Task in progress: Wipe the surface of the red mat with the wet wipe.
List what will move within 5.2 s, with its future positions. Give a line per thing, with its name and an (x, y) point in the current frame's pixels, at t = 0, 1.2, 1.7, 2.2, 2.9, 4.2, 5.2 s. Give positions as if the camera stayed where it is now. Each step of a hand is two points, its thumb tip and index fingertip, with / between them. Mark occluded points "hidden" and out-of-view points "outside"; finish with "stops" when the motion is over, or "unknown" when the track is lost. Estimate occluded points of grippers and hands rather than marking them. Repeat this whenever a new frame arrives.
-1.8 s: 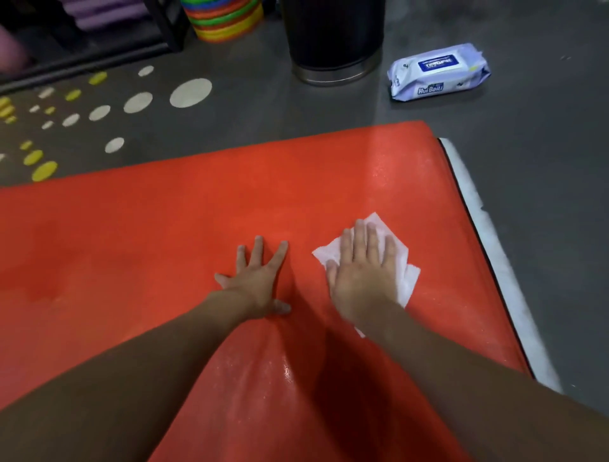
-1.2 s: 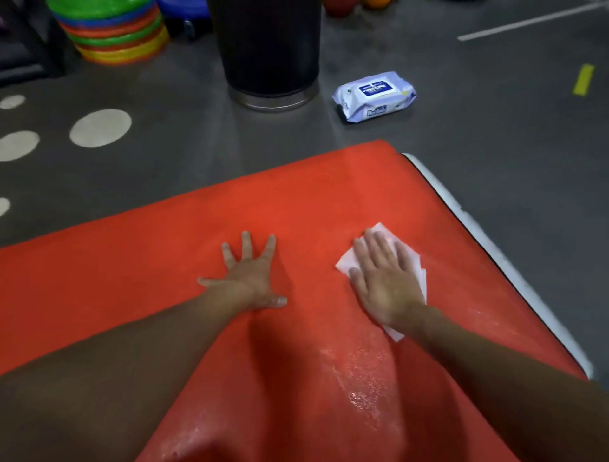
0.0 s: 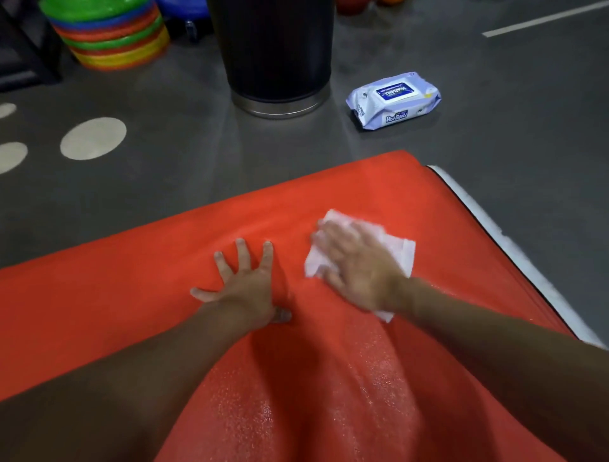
white wet wipe: (362, 259) (315, 210) (327, 212) (322, 256) (340, 300) (373, 400) outside
left hand: (292, 317)/(270, 240) (288, 320)/(270, 241) (291, 318)/(271, 240) (291, 315)/(258, 241) (274, 388)/(257, 291) outside/(290, 390) outside/(313, 453)
right hand: (322, 263)/(319, 231) (273, 204)/(282, 178) (296, 206)/(302, 180) (280, 255)/(288, 220) (294, 302)/(302, 261) (322, 406)/(324, 346) outside

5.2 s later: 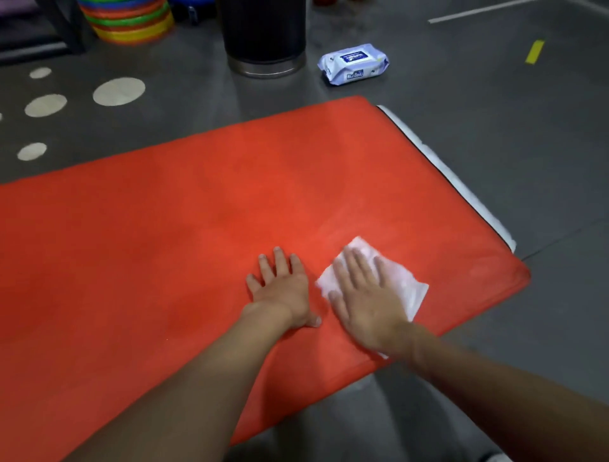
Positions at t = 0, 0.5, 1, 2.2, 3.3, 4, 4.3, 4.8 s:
white wet wipe: (373, 291) (391, 304) (358, 332) (342, 260) (328, 218) (320, 200) (311, 192) (283, 190)
left hand: (320, 322)/(291, 252) (294, 321)/(272, 256) (277, 322)/(251, 259) (270, 297)/(242, 244) (253, 283)/(227, 219) (247, 247)/(221, 191) (221, 187)/(206, 173) (228, 192)/(209, 175)
right hand: (334, 288)/(339, 258) (362, 306)/(361, 274) (313, 339)/(324, 302) (312, 260)/(318, 225) (303, 211)/(308, 187) (290, 195)/(298, 173) (284, 186)/(288, 167) (250, 196)/(254, 177)

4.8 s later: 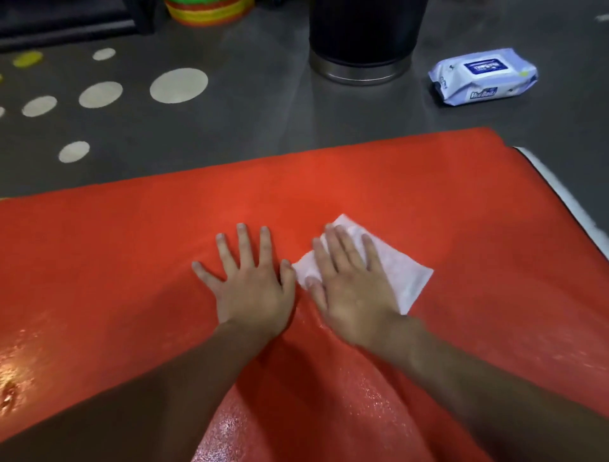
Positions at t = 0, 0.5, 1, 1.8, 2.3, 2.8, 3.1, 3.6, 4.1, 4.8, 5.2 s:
white wet wipe: (362, 271) (382, 214) (342, 205) (342, 179) (317, 231) (358, 232) (356, 259) (331, 325) (379, 342) (411, 452) outside
left hand: (285, 262)/(263, 226) (284, 260)/(263, 228) (284, 260)/(264, 229) (284, 259)/(263, 223) (277, 262)/(260, 226) (266, 271)/(260, 239) (260, 273)/(259, 242) (261, 372)/(250, 323) (284, 453)/(250, 364) outside/(265, 441) outside/(265, 449)
right hand: (314, 273)/(323, 238) (348, 206)/(371, 175) (300, 205)/(311, 176) (310, 172)/(320, 149) (273, 229)/(279, 200) (329, 223)/(346, 191) (331, 251)/(332, 219) (294, 335)/(293, 284) (349, 344)/(346, 298) (375, 448)/(382, 379) outside

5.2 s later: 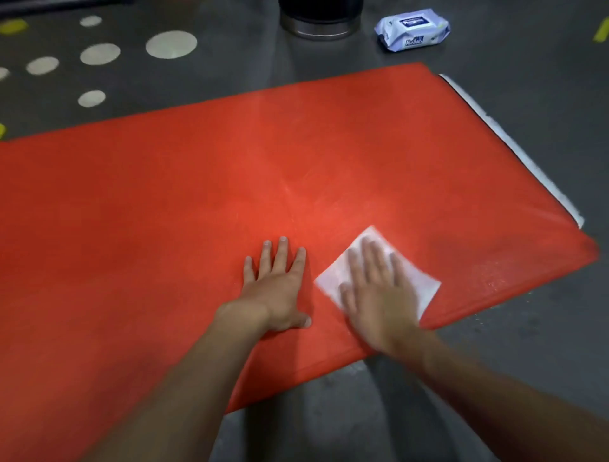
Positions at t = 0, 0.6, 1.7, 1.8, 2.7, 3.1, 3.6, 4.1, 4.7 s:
white wet wipe: (377, 283) (374, 291) (323, 275) (331, 266) (316, 230) (307, 220) (322, 188) (295, 186) (294, 158)
left hand: (308, 322)/(301, 244) (282, 308)/(267, 238) (266, 276)/(250, 221) (267, 275)/(246, 220) (256, 261)/(230, 199) (240, 213)/(228, 190) (240, 166)/(234, 145) (235, 169)/(233, 149) (233, 169)/(228, 149)
right hand: (347, 283)/(352, 253) (346, 292)/(347, 260) (293, 285)/(290, 251) (307, 276)/(294, 249) (286, 237)/(284, 206) (281, 229)/(271, 206) (296, 183)/(305, 161) (271, 190)/(270, 171) (268, 159)/(273, 139)

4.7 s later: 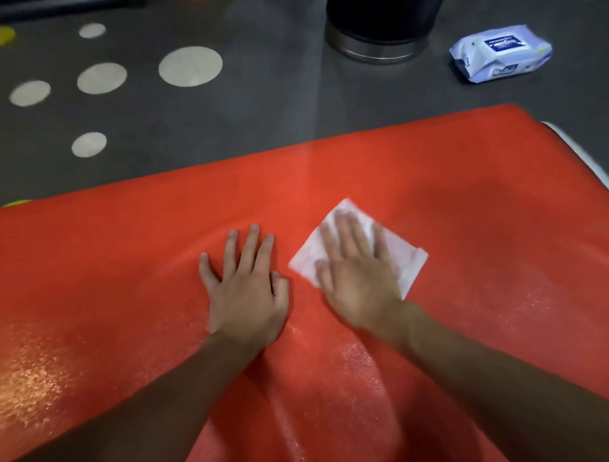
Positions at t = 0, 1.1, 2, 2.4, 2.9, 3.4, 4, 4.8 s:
white wet wipe: (359, 255) (346, 217) (298, 183) (298, 193) (315, 202) (328, 221) (325, 254) (341, 260)
left hand: (276, 274)/(267, 236) (277, 273)/(268, 238) (278, 272)/(269, 235) (279, 273)/(270, 236) (276, 274)/(253, 227) (269, 268)/(249, 227) (275, 288)/(250, 227) (267, 337)/(255, 237)
right hand: (323, 258)/(328, 221) (318, 219)/(308, 188) (264, 187)/(258, 160) (269, 195)/(259, 169) (282, 204)/(286, 172) (300, 224)/(291, 195) (290, 263)/(286, 224) (312, 257)/(310, 223)

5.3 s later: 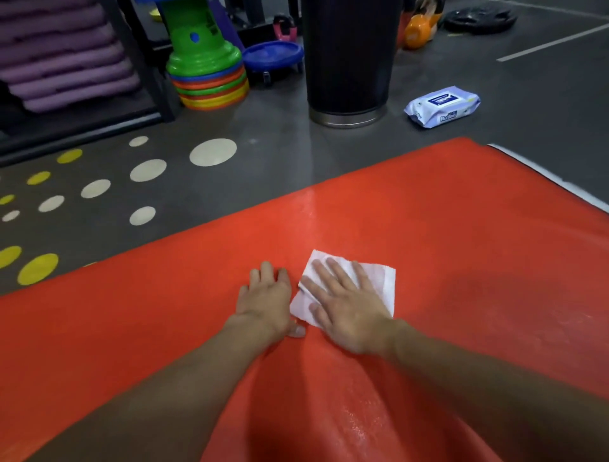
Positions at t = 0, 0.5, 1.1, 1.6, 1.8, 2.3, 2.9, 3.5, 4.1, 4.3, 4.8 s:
white wet wipe: (344, 292) (369, 286) (373, 321) (394, 358) (403, 358) (413, 407) (469, 445) outside outside outside outside
left hand: (306, 331)/(284, 268) (309, 374)/(288, 285) (313, 371)/(295, 301) (328, 434)/(306, 325) (335, 440)/(313, 340) outside/(318, 355) outside/(331, 384) outside/(330, 392) outside/(266, 382) outside/(261, 377) outside/(261, 371)
right hand: (313, 301)/(302, 272) (343, 286)/(335, 259) (347, 331)/(330, 300) (361, 359)/(353, 316) (378, 370)/(361, 330) (374, 413)/(367, 362) (439, 452)/(427, 386) outside outside outside/(369, 431) outside/(328, 457)

